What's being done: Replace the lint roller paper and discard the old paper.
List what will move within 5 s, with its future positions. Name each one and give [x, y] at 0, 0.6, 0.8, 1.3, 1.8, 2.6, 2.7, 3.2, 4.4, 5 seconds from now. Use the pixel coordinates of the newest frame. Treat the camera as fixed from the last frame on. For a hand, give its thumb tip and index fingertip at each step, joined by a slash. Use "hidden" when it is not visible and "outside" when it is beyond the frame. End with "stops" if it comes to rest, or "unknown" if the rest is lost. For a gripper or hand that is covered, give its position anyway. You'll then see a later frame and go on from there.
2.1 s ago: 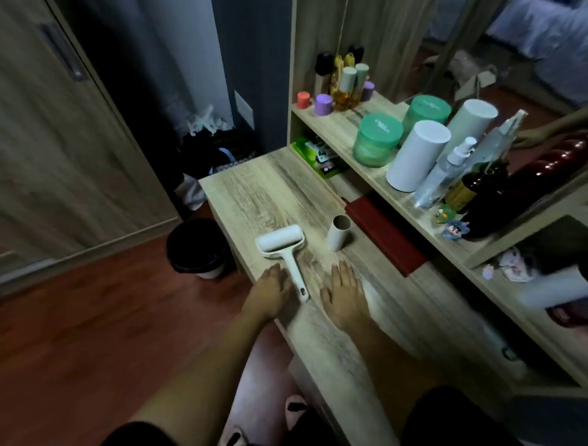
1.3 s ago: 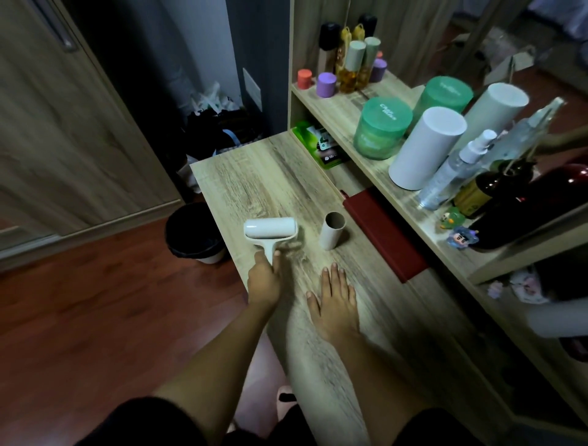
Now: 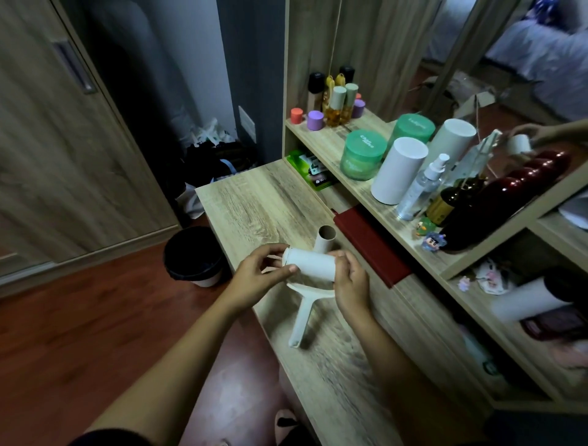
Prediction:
white Y-shaped lint roller handle: [309, 298] [298, 298] [299, 301] [291, 285] [290, 315] [296, 320] [299, 322] [318, 314] [342, 323] [342, 324]
glossy white lint paper roll: [311, 264] [300, 261] [303, 265] [301, 247] [302, 283] [308, 288] [309, 290] [311, 281] [298, 281] [299, 282]
left hand: [294, 267]/[290, 251] [281, 261]/[275, 252] [286, 263]/[277, 254] [280, 239]/[278, 220] [283, 273]/[283, 264] [297, 272]/[291, 262] [302, 273]/[300, 265] [299, 274]/[299, 273] [285, 279]/[285, 278] [286, 278]/[287, 277]
right hand: [337, 256]/[325, 259] [331, 253]/[317, 252] [334, 257]/[319, 255] [329, 240]/[315, 240] [314, 290]/[315, 282] [317, 296]/[318, 290] [319, 295]/[319, 290] [333, 282]/[332, 267] [349, 287]/[348, 293] [343, 270]/[341, 263]

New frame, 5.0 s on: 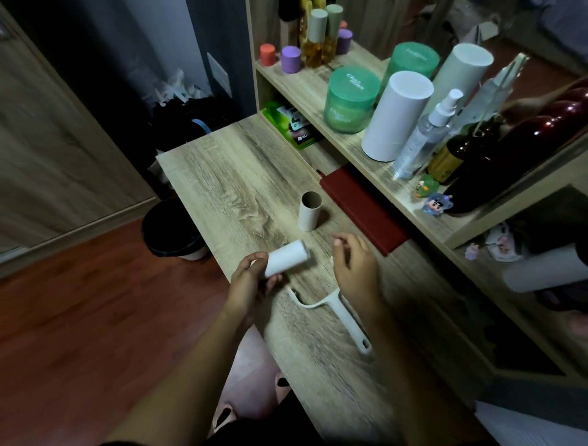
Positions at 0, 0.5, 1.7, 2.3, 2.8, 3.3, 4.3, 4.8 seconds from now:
glossy white lint paper roll: [282, 259] [271, 260] [303, 245] [331, 233] [337, 232] [222, 217] [203, 240] [193, 240]
left hand: [267, 256]/[268, 255] [254, 259]/[253, 258] [278, 252]/[280, 238] [289, 268]/[275, 256] [281, 261]/[265, 246] [136, 216]/[139, 214] [147, 232]/[142, 239] unknown
right hand: [332, 243]/[329, 234] [307, 252]/[309, 242] [317, 241]/[321, 226] [348, 230]/[350, 214] [353, 228]/[358, 212] [187, 223]/[204, 214] [178, 226]/[187, 226] [174, 228]/[185, 225]

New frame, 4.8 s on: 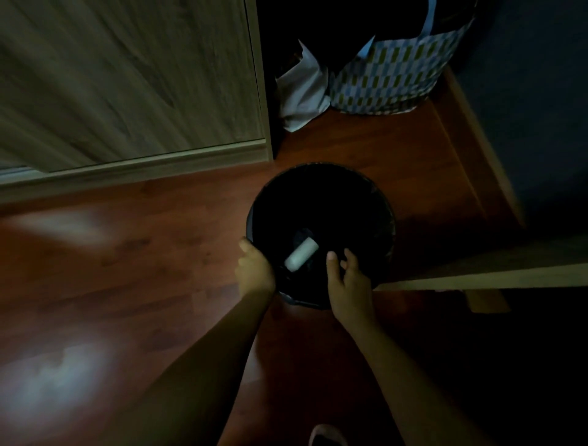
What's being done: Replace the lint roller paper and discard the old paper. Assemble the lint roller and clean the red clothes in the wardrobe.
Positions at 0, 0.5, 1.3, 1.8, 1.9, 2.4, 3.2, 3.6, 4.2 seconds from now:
right hand: [331, 254]/[346, 243] [345, 215]/[366, 202] unknown

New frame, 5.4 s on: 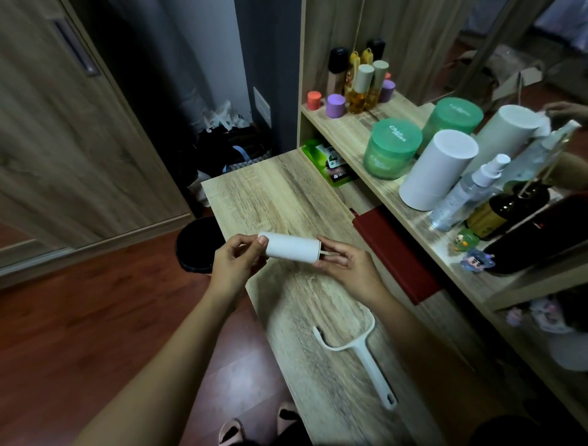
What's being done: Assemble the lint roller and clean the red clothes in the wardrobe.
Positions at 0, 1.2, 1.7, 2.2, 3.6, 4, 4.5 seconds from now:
white Y-shaped lint roller handle: [359, 345] [359, 345] [353, 339] [347, 287] [326, 277] [321, 275] [318, 276]
white lint paper roll with cardboard core: [289, 247] [297, 256] [299, 257] [299, 278] [291, 264] [285, 262] [284, 262]
round white end cap: [320, 251] [320, 253] [322, 257] [303, 304] hidden hidden hidden
left hand: [262, 239]/[263, 243] [284, 248]/[277, 250] [284, 248]/[282, 252] [292, 261]/[297, 250] [309, 276]/[293, 239] [301, 273]/[291, 237] [303, 272]/[287, 235]
right hand: [315, 268]/[319, 236] [350, 279]/[353, 265] [363, 314]/[372, 327] [351, 250]/[345, 261] [330, 237]/[326, 247] [326, 235]/[320, 246] [324, 235]/[317, 244]

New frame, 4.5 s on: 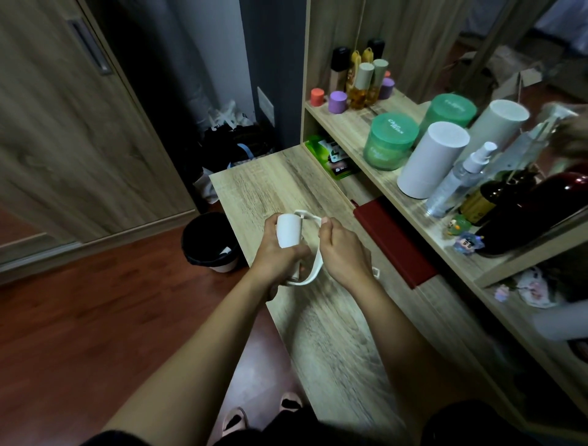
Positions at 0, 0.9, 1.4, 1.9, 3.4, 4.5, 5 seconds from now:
white Y-shaped lint roller handle: [321, 255] [315, 267] [317, 264] [317, 259] [164, 244] [100, 36] [100, 5]
white lint paper roll with cardboard core: [289, 240] [293, 244] [298, 237] [302, 232] [182, 205] [112, 29] [118, 6]
wooden sliding wardrobe door: [81, 133] [81, 133] [81, 133] [81, 133] [81, 133] [81, 133] outside
left hand: [307, 251]/[292, 217] [306, 256]/[290, 236] [306, 252]/[293, 228] [302, 248]/[296, 223] [112, 224]/[128, 196] [81, 88]/[79, 68] [90, 58]/[99, 55]
right hand: [326, 217]/[320, 227] [317, 257]/[312, 263] [320, 257]/[315, 259] [318, 253]/[310, 252] [189, 237]/[195, 256] [112, 52]/[120, 64] [117, 28]/[124, 41]

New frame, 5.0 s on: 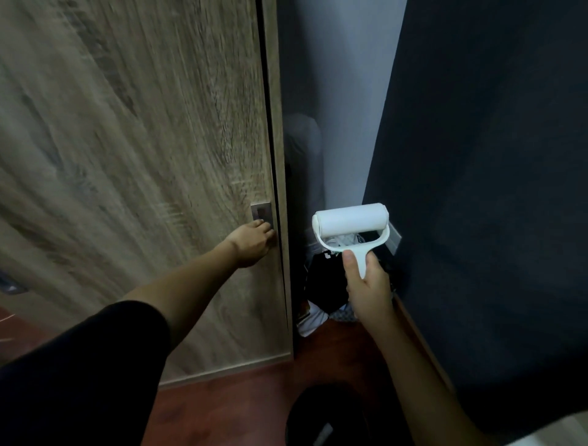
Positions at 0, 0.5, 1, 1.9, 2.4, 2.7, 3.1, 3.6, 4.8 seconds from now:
white Y-shaped lint roller handle: [359, 252] [320, 237] [195, 227] [66, 231] [125, 186] [149, 148] [113, 152] outside [19, 88]
white lint paper roll with cardboard core: [351, 220] [310, 206] [182, 195] [52, 196] [116, 150] [136, 115] [93, 123] outside outside
wooden sliding wardrobe door: [147, 184] [107, 190] outside outside outside stops
red polo shirt on hanger: hidden hidden [126, 147] [126, 147] [126, 147] [118, 145] [64, 156] [44, 144] [16, 147]
left hand: [263, 244]/[270, 234] [242, 247]/[240, 243] [116, 270]/[117, 274] outside [34, 172]/[35, 155] [61, 150]/[59, 154] outside outside outside
right hand: [345, 253]/[345, 264] [304, 238]/[303, 250] [175, 227]/[188, 242] [44, 228]/[64, 239] [112, 184]/[115, 193] [138, 147]/[140, 159] [91, 158]/[101, 158] outside [6, 93]/[23, 114]

